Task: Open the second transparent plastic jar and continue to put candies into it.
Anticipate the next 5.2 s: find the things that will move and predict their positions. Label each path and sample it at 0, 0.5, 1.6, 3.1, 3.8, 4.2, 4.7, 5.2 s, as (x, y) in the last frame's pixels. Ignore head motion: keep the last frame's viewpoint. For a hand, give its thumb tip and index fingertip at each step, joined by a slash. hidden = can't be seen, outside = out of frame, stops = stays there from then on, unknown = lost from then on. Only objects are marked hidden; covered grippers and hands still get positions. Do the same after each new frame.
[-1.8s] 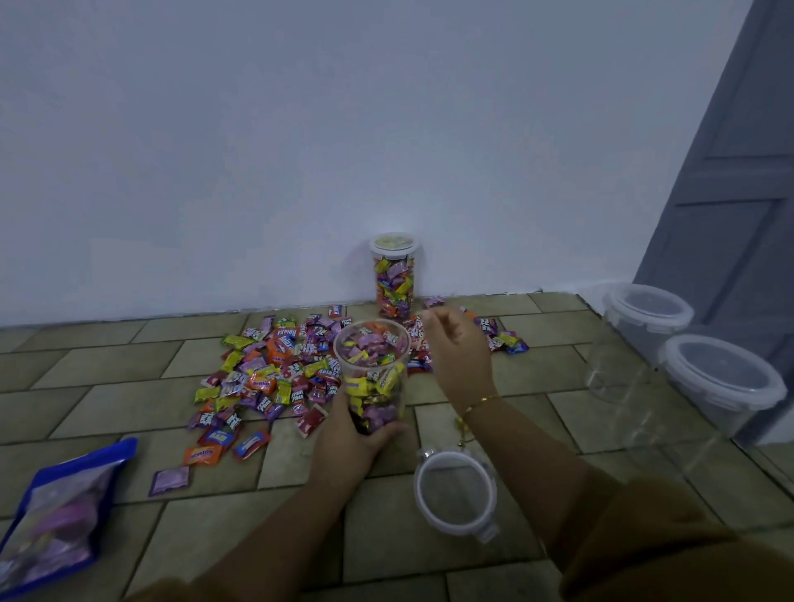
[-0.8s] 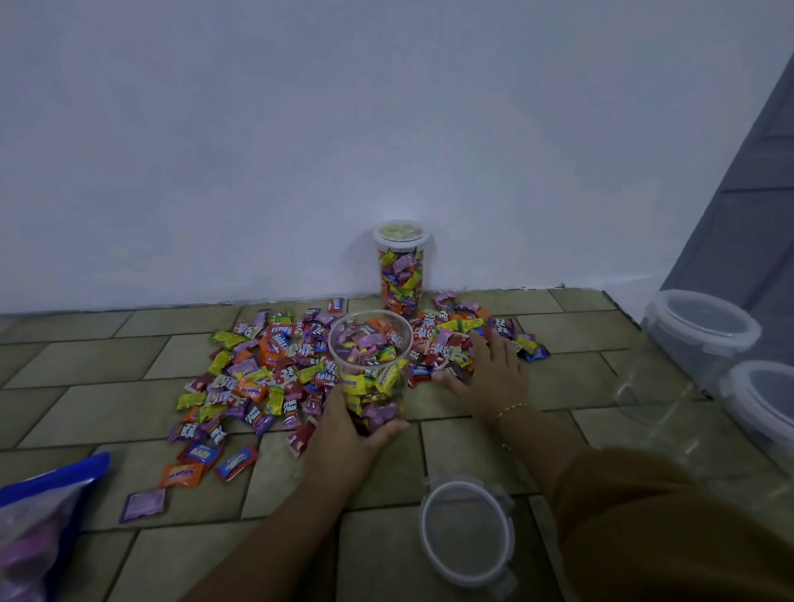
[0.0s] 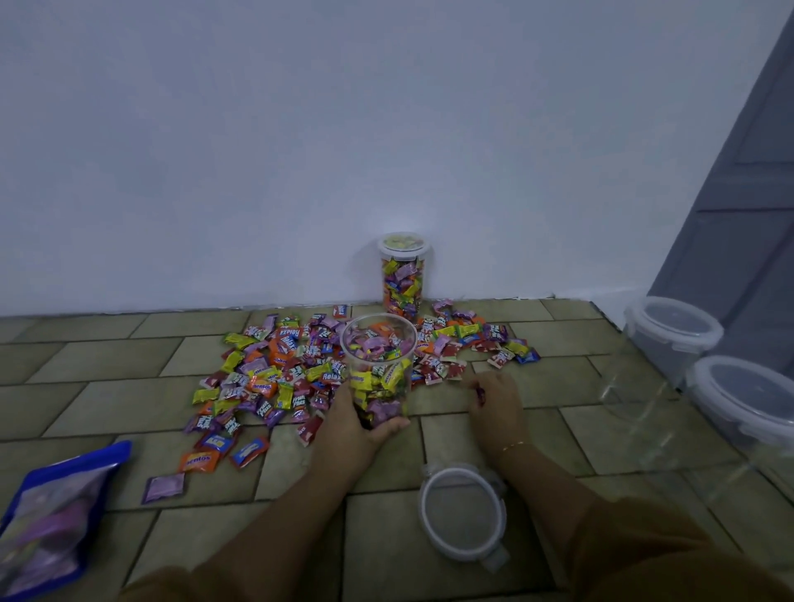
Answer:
transparent plastic jar: (380, 372) (381, 373) (377, 382) (389, 408) (392, 406) (392, 406) (393, 407) (371, 402)
handful of wrapped candies: (480, 392) (434, 296) hidden hidden hidden hidden hidden hidden
handful of wrapped candies: hidden hidden (304, 405) (285, 365) (365, 308) (373, 333) hidden hidden
handful of wrapped candies: (218, 446) (218, 446) (218, 446) (218, 446) (218, 446) (218, 446) (218, 446) (268, 417)
left hand: (411, 419)/(373, 383) (411, 422)/(370, 380) (412, 434)/(376, 382) (299, 319)/(300, 344) (362, 267)/(365, 308) (356, 274)/(383, 307) (316, 344)/(332, 367) (293, 412)/(265, 395)
right hand: (476, 393)/(470, 385) (418, 289)/(417, 277) (344, 367)/(371, 306) (360, 419)/(413, 337) (363, 417)/(420, 338) (362, 418)/(420, 337) (362, 419)/(425, 340) (344, 419)/(405, 336)

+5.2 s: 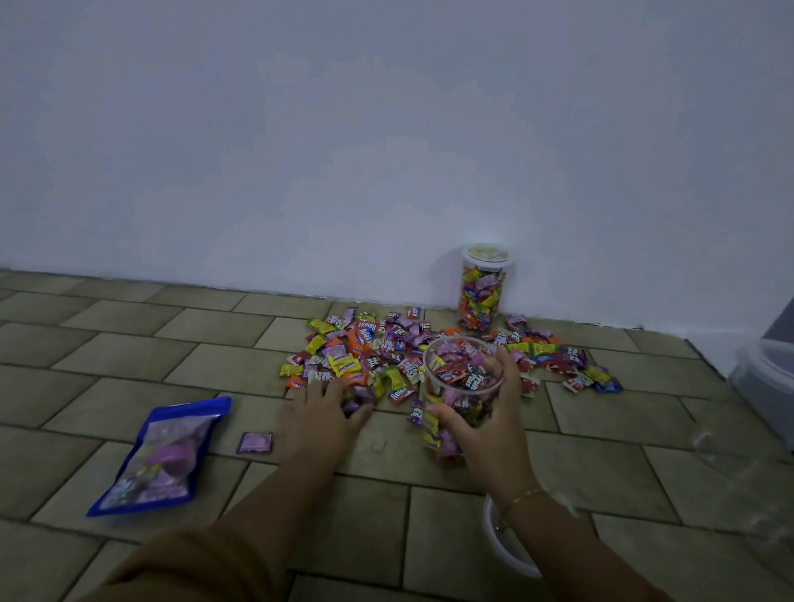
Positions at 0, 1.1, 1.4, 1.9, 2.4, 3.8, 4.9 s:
transparent plastic jar: (455, 400) (457, 408) (456, 410) (459, 410) (452, 410) (434, 416) (449, 428)
handful of wrapped candies: (346, 401) (440, 303) (450, 303) (460, 377) hidden hidden hidden
handful of wrapped candies: hidden hidden hidden (316, 386) (316, 386) (345, 390) (440, 364)
left hand: (369, 400)/(344, 380) (433, 266)/(445, 286) (443, 274)/(453, 293) (460, 328)/(464, 323) (365, 379)/(359, 380) (361, 381)/(349, 404) (425, 281)/(453, 294)
right hand: (429, 411)/(494, 342) (424, 417)/(493, 351) (425, 417)/(493, 353) (427, 416)/(492, 350) (421, 415)/(492, 351) (399, 429)/(465, 356) (416, 442)/(476, 364)

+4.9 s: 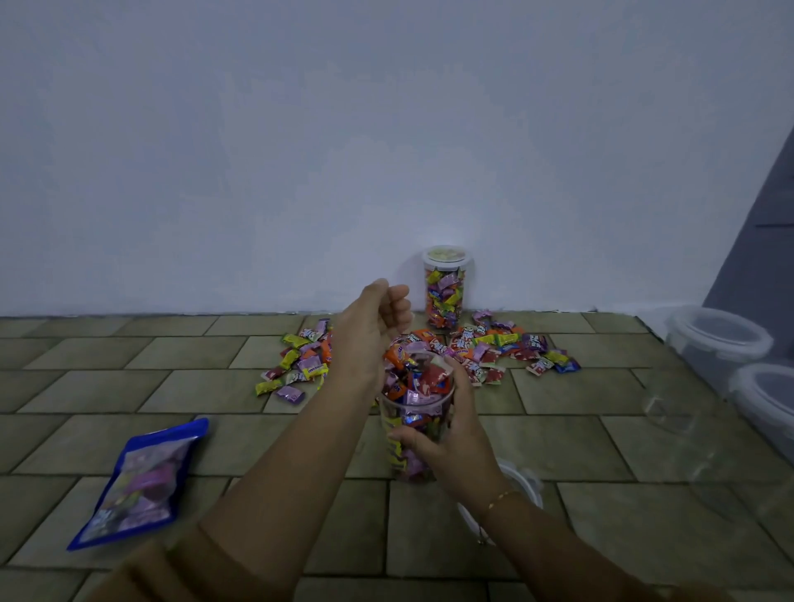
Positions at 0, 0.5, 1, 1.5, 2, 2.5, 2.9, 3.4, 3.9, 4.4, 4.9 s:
transparent plastic jar: (414, 416) (430, 399) (430, 397) (429, 399) (430, 401) (431, 402) (430, 406) (433, 409) (433, 419) (437, 410) (435, 411)
handful of wrapped candies: (399, 357) (428, 362) hidden hidden hidden hidden hidden hidden hidden hidden hidden
handful of wrapped candies: hidden (373, 392) (381, 396) (370, 403) (355, 331) (418, 302) (439, 349) (450, 356) (446, 362) (442, 367) hidden
left hand: (381, 283)/(406, 293) (354, 345)/(359, 356) (399, 402)/(384, 373) (383, 396)/(375, 380) (343, 307)/(359, 320) (437, 299)/(435, 296) (458, 334)/(449, 307) (474, 357)/(465, 329) (468, 359)/(450, 320) (427, 314)/(427, 285) (428, 364)/(414, 376)
right hand: (386, 433)/(433, 353) (403, 414)/(455, 339) (405, 408)/(453, 339) (403, 413)/(455, 341) (405, 417)/(455, 343) (410, 417)/(452, 346) (414, 418)/(455, 340) (422, 421)/(454, 343) (425, 422)/(455, 343) (434, 416)/(460, 329) (449, 367)/(432, 372)

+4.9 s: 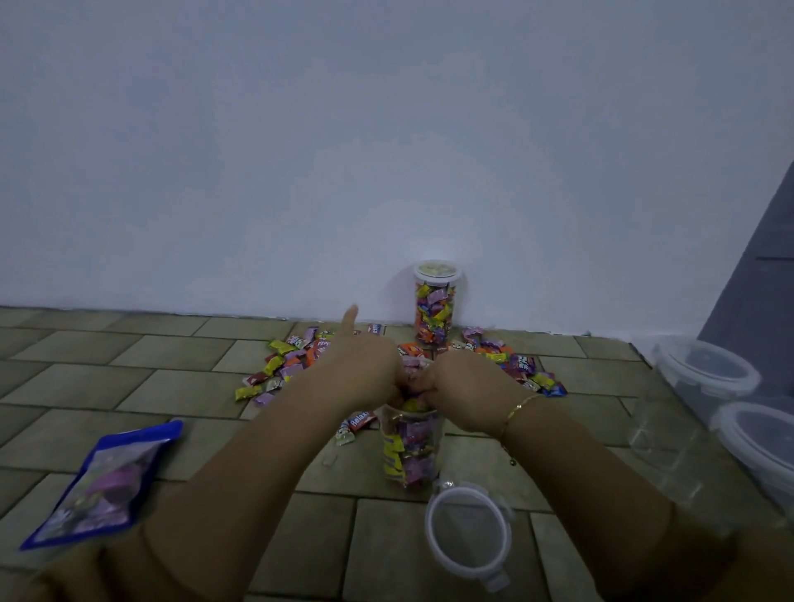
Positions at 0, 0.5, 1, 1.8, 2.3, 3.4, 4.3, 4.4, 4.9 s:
handful of wrapped candies: hidden hidden hidden (411, 371) (409, 398) (416, 354) (413, 376) (413, 378) (412, 389)
left hand: (402, 380)/(389, 391) (397, 377)/(383, 385) (351, 376)/(341, 360) (397, 403)/(383, 391) (366, 402)/(366, 383) (402, 314)/(410, 323) (407, 378)/(424, 321) (407, 381)/(421, 317) (373, 373)/(396, 353)
right hand: (422, 384)/(406, 389) (413, 385)/(413, 389) (468, 343)/(465, 344) (435, 404)/(434, 383) (467, 411)/(446, 400) (431, 343)/(422, 323) (419, 380)/(417, 338) (418, 376)/(421, 327) (474, 493)/(481, 482)

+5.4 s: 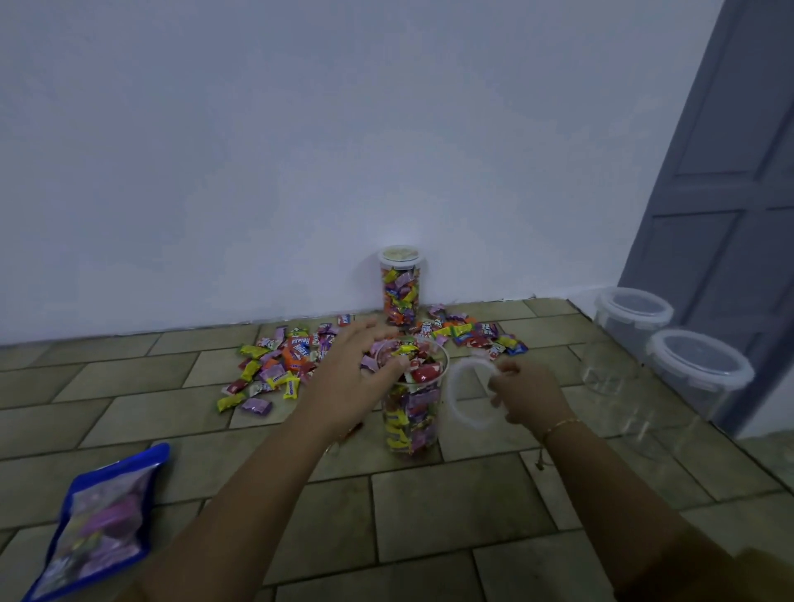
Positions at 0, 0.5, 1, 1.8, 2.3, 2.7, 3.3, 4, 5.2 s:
round clear lid with white rim: (475, 392) (415, 344) (411, 352) (408, 353) (423, 321) (414, 341) (409, 355) (411, 353) (415, 351)
left hand: (404, 353)/(402, 329) (405, 365)/(405, 360) (377, 332)/(391, 351) (346, 351)/(382, 363) (375, 367)/(393, 358) (368, 359)/(383, 351) (385, 345)/(374, 336) (385, 345)/(392, 320) (375, 340)/(385, 330)
right hand: (492, 378)/(486, 376) (428, 360)/(424, 337) (417, 379)/(409, 359) (390, 405)/(396, 329) (422, 339)/(425, 303) (405, 369)/(410, 327) (396, 371)/(416, 319) (398, 375)/(433, 307) (423, 407)/(434, 328)

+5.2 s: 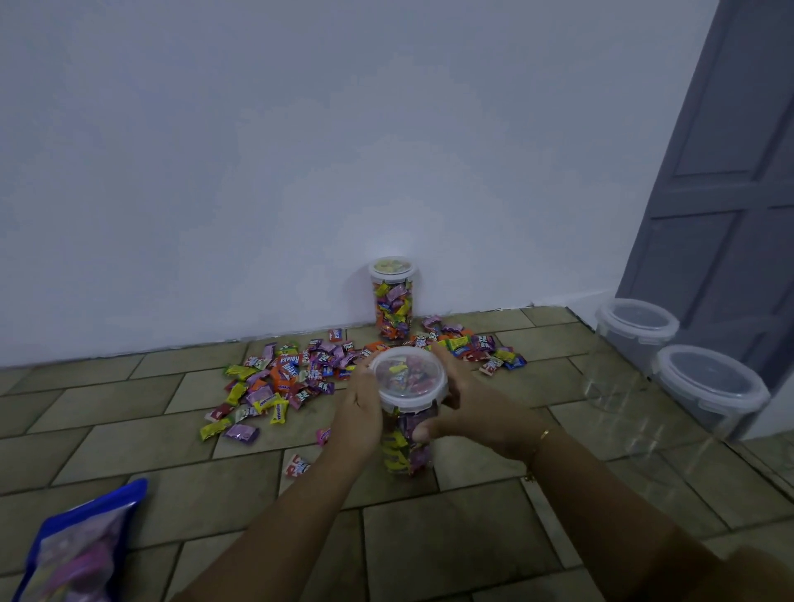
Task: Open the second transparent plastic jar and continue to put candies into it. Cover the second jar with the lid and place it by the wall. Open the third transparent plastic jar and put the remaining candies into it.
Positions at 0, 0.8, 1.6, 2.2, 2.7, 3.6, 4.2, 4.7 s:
transparent plastic jar: (407, 421) (478, 274) (453, 293) (444, 297) stops
round clear lid with white rim: (407, 376) (481, 241) (455, 261) (444, 264) stops
empty transparent jar with lid: (624, 354) (624, 354) (624, 354) (624, 354) (629, 345) (457, 391) (425, 415) (416, 426)
left hand: (365, 363)/(376, 350) (450, 313)/(444, 308) (462, 341)/(449, 339) (490, 344)/(467, 345) (567, 328)/(561, 328) (462, 329)/(458, 351) (414, 350)/(405, 382) (418, 381)/(410, 379)
right hand: (417, 437)/(428, 349) (464, 270)/(502, 233) (442, 282)/(480, 253) (465, 302)/(477, 291) (589, 297)/(586, 295) (462, 365)/(446, 339) (444, 360)/(467, 391) (445, 368)/(428, 375)

